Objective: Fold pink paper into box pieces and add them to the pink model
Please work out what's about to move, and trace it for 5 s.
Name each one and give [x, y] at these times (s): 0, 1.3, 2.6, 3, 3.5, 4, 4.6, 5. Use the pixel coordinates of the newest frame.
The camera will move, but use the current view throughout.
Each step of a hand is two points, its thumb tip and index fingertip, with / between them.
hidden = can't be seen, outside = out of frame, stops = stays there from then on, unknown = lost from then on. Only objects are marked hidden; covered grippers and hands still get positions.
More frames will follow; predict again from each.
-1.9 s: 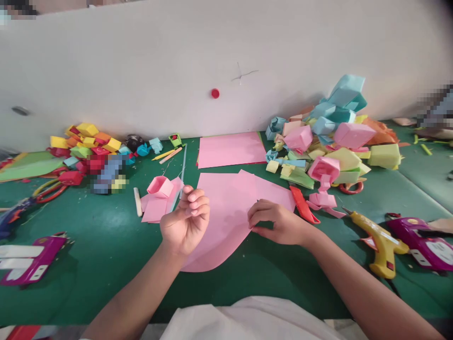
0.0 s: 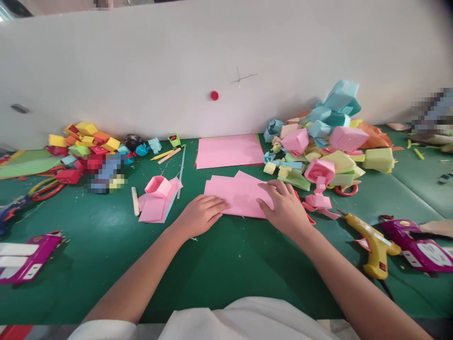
large pink paper sheet: [239, 196] [239, 207] stops
left hand: [222, 214]/[233, 208] [226, 228]/[240, 221] [225, 227]/[237, 219] stops
right hand: [261, 199]/[259, 186] [249, 217]/[245, 205] stops

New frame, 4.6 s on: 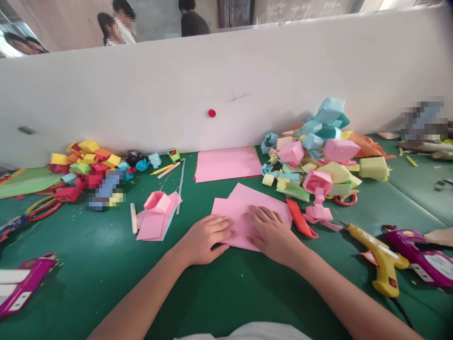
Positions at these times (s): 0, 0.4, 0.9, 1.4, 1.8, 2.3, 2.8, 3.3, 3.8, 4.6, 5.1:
large pink paper sheet: [240, 222] [240, 222] [241, 223] [239, 223] [238, 223] [239, 223] [245, 220] [244, 224] [244, 225] [249, 229] [248, 229]
left hand: [227, 245]/[239, 235] [227, 245]/[239, 235] [228, 245]/[240, 237] [217, 267]/[228, 243] [208, 263]/[219, 240] [209, 261]/[219, 240] [207, 258]/[219, 242] [203, 255]/[219, 240] [208, 249]/[219, 243] [247, 218]/[252, 206] [247, 219]/[252, 206]
right hand: [252, 233]/[246, 216] [252, 233]/[246, 215] [252, 229]/[247, 213] [252, 228]/[247, 211] [254, 230]/[249, 213] [254, 230]/[250, 214] [227, 256]/[227, 227] [246, 288]/[241, 246] [273, 293]/[264, 254] [262, 232]/[258, 215] [263, 233]/[258, 214]

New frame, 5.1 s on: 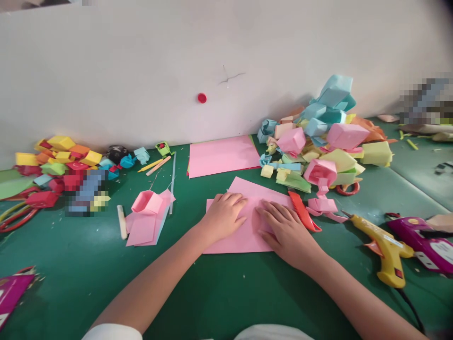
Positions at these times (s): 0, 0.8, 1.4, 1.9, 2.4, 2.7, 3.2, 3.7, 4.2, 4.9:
large pink paper sheet: [248, 227] [248, 225] [249, 223] [248, 224] [244, 223] [244, 225] [243, 225] [241, 231] [238, 232] [249, 241]
left hand: [246, 215]/[250, 201] [245, 215]/[251, 205] [244, 215]/[250, 206] [244, 215]/[250, 206] [252, 268]/[263, 252] [219, 264]/[235, 254] [189, 260]/[204, 258] [208, 255]/[206, 224] [211, 259]/[230, 261] [250, 314]/[275, 307]
right hand: [264, 229]/[258, 210] [264, 229]/[258, 210] [245, 294]/[236, 249] [281, 273]/[263, 247] [282, 262]/[264, 249] [285, 262]/[265, 250] [283, 261]/[265, 249] [285, 240]/[276, 216] [274, 219]/[274, 187] [293, 205]/[305, 211]

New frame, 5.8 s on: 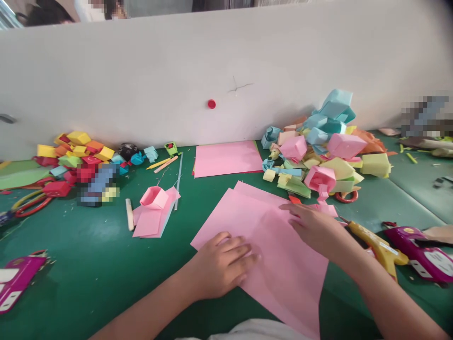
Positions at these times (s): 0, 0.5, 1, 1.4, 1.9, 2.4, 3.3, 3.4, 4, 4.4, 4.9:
large pink paper sheet: [265, 250] [264, 195] [262, 192] [230, 223] [232, 225] [235, 228] [233, 237] [235, 238] [236, 249] stops
red utility knife: [295, 200] [295, 200] [295, 200] [295, 200] [300, 208] [337, 205] [302, 221] [302, 226] [284, 206] [286, 208] [279, 207]
left hand: [247, 271]/[259, 255] [220, 231]/[220, 205] [210, 213]/[201, 190] [197, 234]/[184, 213] [200, 261]/[217, 245] [223, 216]/[232, 201] [210, 229]/[214, 214] [209, 230]/[215, 214] [209, 240]/[224, 218] [209, 240]/[223, 216] [213, 242]/[222, 218]
right hand: [296, 218]/[282, 206] [334, 198]/[328, 179] [337, 180]/[327, 156] [320, 220]/[313, 208] [311, 221]/[305, 202] [347, 223]/[338, 205] [315, 243]/[313, 215] [316, 243]/[314, 213] [299, 223]/[292, 205] [299, 219]/[293, 203] [292, 217]/[288, 201]

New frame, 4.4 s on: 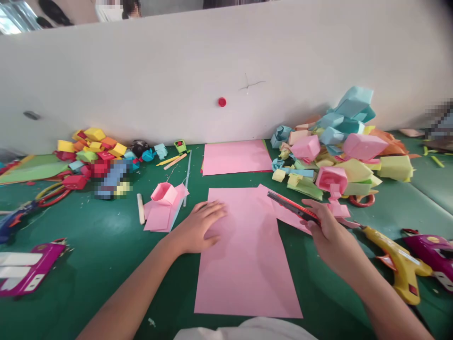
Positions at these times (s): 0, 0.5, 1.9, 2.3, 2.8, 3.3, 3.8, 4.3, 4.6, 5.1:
large pink paper sheet: [244, 247] [246, 248] [251, 248] [252, 249] [254, 249] [254, 250] [257, 251] stops
red utility knife: [296, 208] [289, 208] [265, 217] [269, 224] [274, 219] [270, 231] [264, 220] [240, 234] stops
left hand: [216, 236]/[231, 213] [220, 239]/[230, 215] [231, 248]/[237, 222] [231, 247]/[234, 210] [227, 250]/[226, 208] [228, 248]/[228, 208] [230, 248]/[230, 207] [231, 249]/[229, 205] [231, 250]/[232, 209] [230, 250]/[235, 214]
right hand: [310, 220]/[304, 203] [302, 218]/[298, 201] [283, 221]/[285, 221] [287, 222]/[295, 220] [290, 216]/[299, 218] [283, 227]/[274, 230] [273, 222]/[272, 223] [259, 236]/[245, 227] stops

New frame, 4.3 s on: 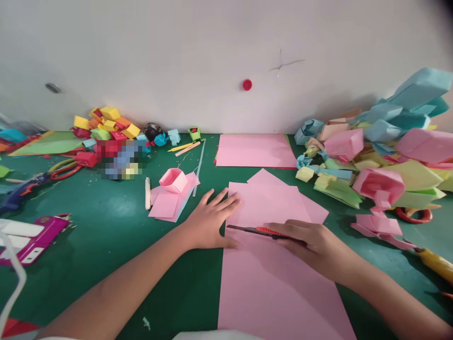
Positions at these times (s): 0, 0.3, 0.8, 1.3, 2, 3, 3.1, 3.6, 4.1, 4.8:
left hand: [244, 250]/[245, 199] [244, 251]/[247, 205] [243, 251]/[250, 211] [244, 251]/[250, 209] unknown

